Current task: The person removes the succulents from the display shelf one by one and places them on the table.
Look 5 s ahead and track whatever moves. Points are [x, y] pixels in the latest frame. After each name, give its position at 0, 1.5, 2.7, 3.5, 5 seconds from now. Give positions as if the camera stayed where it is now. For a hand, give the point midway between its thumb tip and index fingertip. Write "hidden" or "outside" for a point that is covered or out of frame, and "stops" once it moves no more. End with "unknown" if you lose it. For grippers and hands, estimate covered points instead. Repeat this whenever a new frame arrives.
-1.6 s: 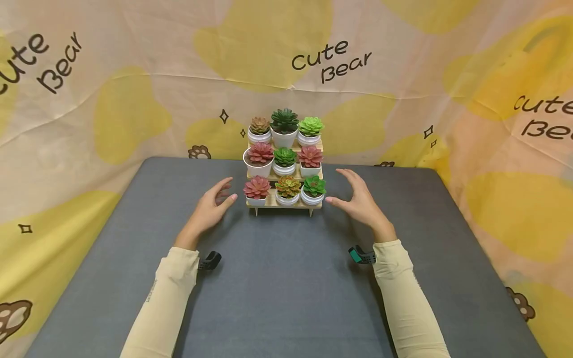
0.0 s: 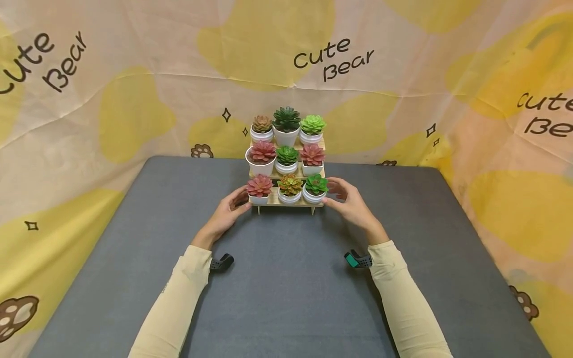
green succulent in round white pot: [315, 189] [319, 191] [346, 183] [351, 191] [351, 192]
right hand: [320, 189] [315, 191] [344, 185] [349, 191] [350, 191]

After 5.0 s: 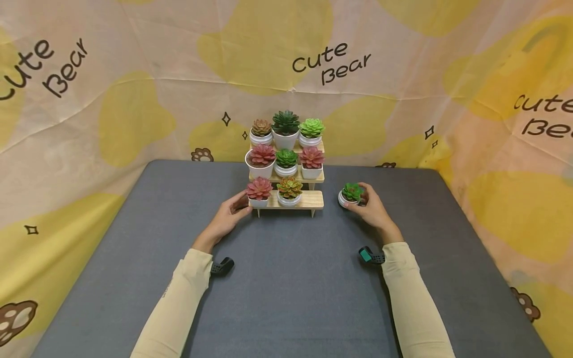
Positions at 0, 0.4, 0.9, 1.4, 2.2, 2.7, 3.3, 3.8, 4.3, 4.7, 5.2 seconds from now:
yellow-green succulent in round white pot: [289, 192] [289, 192] [289, 192] [289, 192] [289, 192] [289, 192] [289, 193] [289, 192] [290, 193] [293, 193] [304, 195]
right hand: [349, 193] [353, 184] [341, 181] [313, 189] [292, 193] [290, 195] [288, 194] [288, 195] [287, 195] [289, 196] [300, 197]

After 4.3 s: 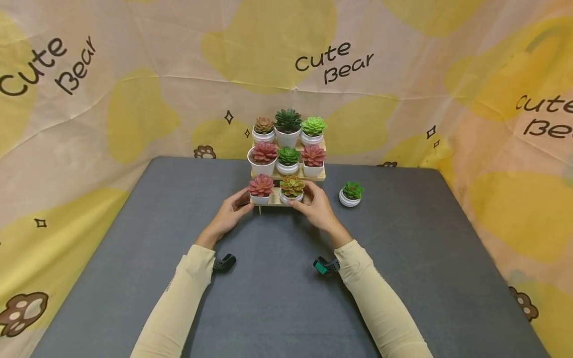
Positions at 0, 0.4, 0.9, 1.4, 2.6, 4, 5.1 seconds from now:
yellow-green succulent in round white pot: [292, 190] [294, 190] [305, 192] [321, 191] [363, 180] [381, 186] [377, 195]
right hand: [289, 192] [290, 193] [301, 193] [317, 191] [360, 179] [379, 185] [375, 195]

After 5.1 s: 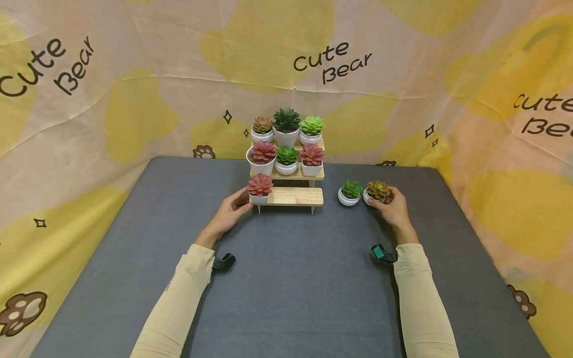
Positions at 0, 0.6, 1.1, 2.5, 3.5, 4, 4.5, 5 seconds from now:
right hand: [374, 194] [374, 191] [377, 185] [320, 190] [268, 191] [263, 190] [262, 190] [265, 194]

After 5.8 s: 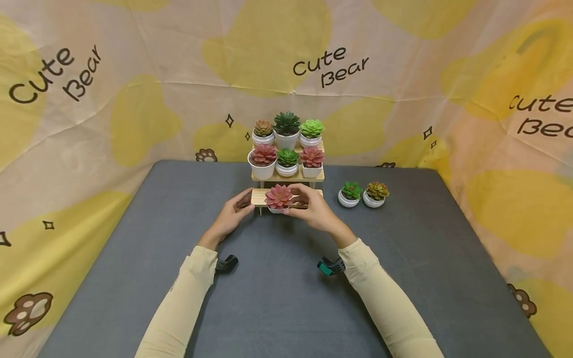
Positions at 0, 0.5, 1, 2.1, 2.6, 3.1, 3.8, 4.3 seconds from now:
pink succulent in square white pot: [278, 199] [297, 199] [321, 196] [377, 180] [402, 179] [403, 189] [399, 194] [397, 194]
right hand: [282, 200] [299, 200] [323, 196] [382, 181] [403, 180] [405, 189] [400, 192] [400, 193]

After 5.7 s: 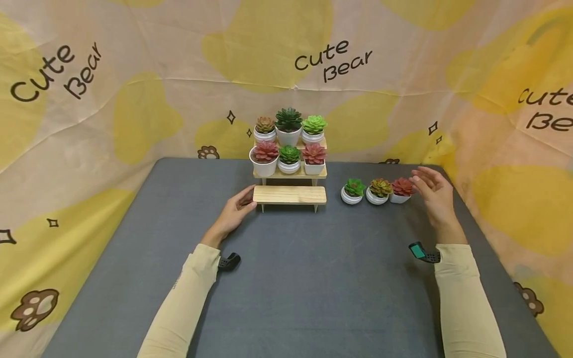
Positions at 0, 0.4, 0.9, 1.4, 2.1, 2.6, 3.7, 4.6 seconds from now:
pink succulent in square white pot: [314, 158] [314, 158] [314, 158] [314, 158] [313, 159] [315, 159] [354, 189] [360, 210]
right hand: [412, 172] [365, 165] [326, 161] [319, 159] [317, 159] [318, 160] [358, 188] [365, 211]

